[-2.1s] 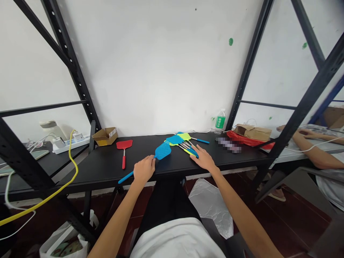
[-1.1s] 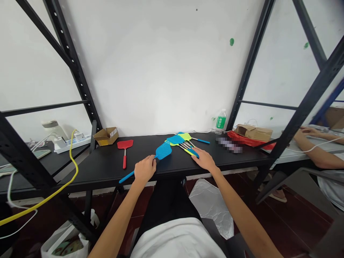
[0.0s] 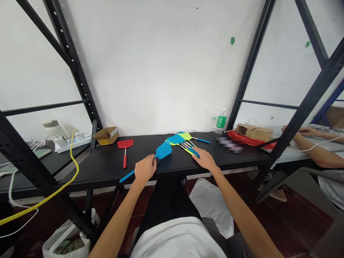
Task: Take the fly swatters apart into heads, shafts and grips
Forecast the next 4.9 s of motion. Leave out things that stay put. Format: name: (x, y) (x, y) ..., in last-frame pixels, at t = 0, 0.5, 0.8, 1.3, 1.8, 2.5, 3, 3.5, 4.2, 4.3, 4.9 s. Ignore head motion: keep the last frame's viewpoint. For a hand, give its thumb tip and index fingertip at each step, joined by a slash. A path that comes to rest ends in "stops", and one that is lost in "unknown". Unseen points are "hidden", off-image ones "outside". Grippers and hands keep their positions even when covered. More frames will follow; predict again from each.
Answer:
blue telescopic fly swatter: (154, 158) (154, 158) (154, 158) (153, 158) (154, 158) (154, 157) (155, 151) (165, 150) (165, 152) (166, 152) (159, 149)
left hand: (154, 160)/(155, 157) (154, 160)/(155, 158) (154, 160)/(155, 158) (154, 160)/(155, 158) (154, 160)/(155, 157) (154, 160)/(155, 157) (158, 152)/(159, 151) (167, 149)/(172, 150) (167, 151)/(169, 153) (167, 151)/(168, 153) (159, 147)/(159, 148)
right hand: (193, 154)/(192, 148) (193, 154)/(192, 148) (193, 155)/(192, 148) (193, 154)/(192, 148) (193, 154)/(192, 148) (193, 155)/(192, 148) (184, 154)/(181, 151) (168, 170)/(161, 167) (174, 159)/(174, 172) (173, 160)/(173, 172) (171, 160)/(175, 167)

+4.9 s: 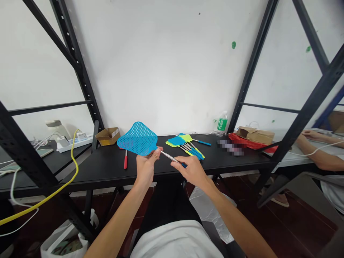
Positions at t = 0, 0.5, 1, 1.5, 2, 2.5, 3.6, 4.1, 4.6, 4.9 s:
blue telescopic fly swatter: (160, 150) (150, 148) (151, 148) (158, 157) (159, 147) (155, 147) (155, 147) (154, 145) (159, 144) (184, 143)
left hand: (161, 149)/(160, 149) (143, 142)/(143, 144) (141, 140)/(144, 141) (179, 161)/(176, 169) (171, 155)/(171, 158) (173, 156)/(175, 164) (169, 152)/(171, 159) (168, 152)/(170, 157) (171, 154)/(171, 161) (179, 160)/(179, 160)
right hand: (172, 162)/(176, 169) (174, 164)/(181, 173) (180, 168)/(184, 177) (176, 168)/(176, 178) (177, 166)/(177, 175) (177, 164)/(178, 174) (176, 168)/(175, 175) (177, 165)/(175, 174) (174, 171)/(171, 177) (177, 162)/(174, 168)

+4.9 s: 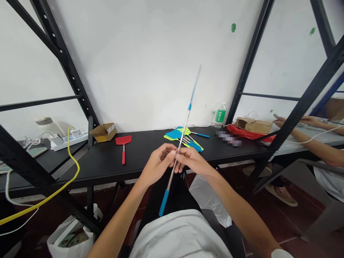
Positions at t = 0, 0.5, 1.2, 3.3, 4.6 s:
blue telescopic fly swatter: (182, 136) (198, 134) (203, 135) (165, 142) (176, 155)
left hand: (177, 153)/(177, 154) (185, 159)/(186, 166) (180, 159)/(174, 169) (99, 147)/(89, 143) (99, 179)/(127, 167)
right hand: (175, 156)/(172, 162) (193, 137)/(190, 147) (207, 129)/(202, 136) (225, 133)/(223, 134) (211, 138)/(212, 137)

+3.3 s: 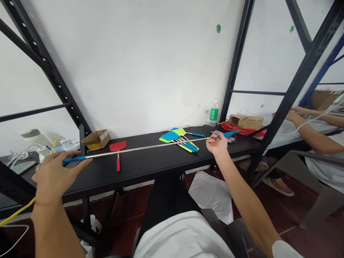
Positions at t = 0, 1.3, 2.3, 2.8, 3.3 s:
blue telescopic fly swatter: (159, 145) (169, 158) (177, 157) (177, 157) (166, 157)
left hand: (90, 157)/(79, 154) (80, 196)/(112, 179) (124, 172)/(149, 189) (123, 172)/(149, 188) (63, 173)/(104, 184)
right hand: (219, 132)/(216, 133) (205, 138)/(206, 137) (207, 139)/(208, 140) (207, 138)/(208, 139) (200, 141)/(201, 141)

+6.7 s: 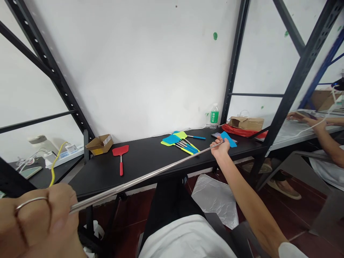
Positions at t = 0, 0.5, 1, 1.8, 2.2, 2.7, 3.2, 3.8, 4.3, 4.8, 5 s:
blue telescopic fly swatter: (164, 169) (167, 166) (172, 164) (189, 158) (201, 155) (202, 150) (158, 134) (178, 145) (188, 163) (201, 174) (202, 173)
right hand: (225, 139)/(220, 139) (224, 136)/(219, 137) (228, 134)/(222, 134) (232, 132)/(226, 135) (233, 128)/(223, 135) (226, 124)/(220, 132) (239, 118)/(229, 114) (251, 122)/(252, 104) (269, 138)/(265, 134) (279, 147)/(261, 144) (279, 150)/(255, 147)

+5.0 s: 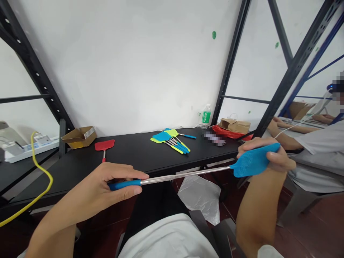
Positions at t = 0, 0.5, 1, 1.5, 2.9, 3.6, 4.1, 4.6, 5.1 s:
blue telescopic fly swatter: (191, 173) (192, 174) (192, 174) (190, 174) (219, 176) (221, 176) (216, 178) (198, 175) (155, 148)
left hand: (137, 190)/(146, 180) (136, 187)/(144, 182) (135, 189)/(143, 184) (136, 188)/(142, 184) (149, 188)/(150, 187) (152, 190)/(145, 190) (155, 210)/(141, 222) (163, 197)/(153, 206) (147, 158)/(150, 156)
right hand: (268, 154)/(245, 149) (258, 147)/(246, 149) (258, 146)/(250, 146) (250, 146)/(242, 146) (269, 155)/(253, 157) (270, 153)/(256, 152) (258, 148)/(248, 150) (240, 150)/(231, 151) (195, 136)/(191, 135)

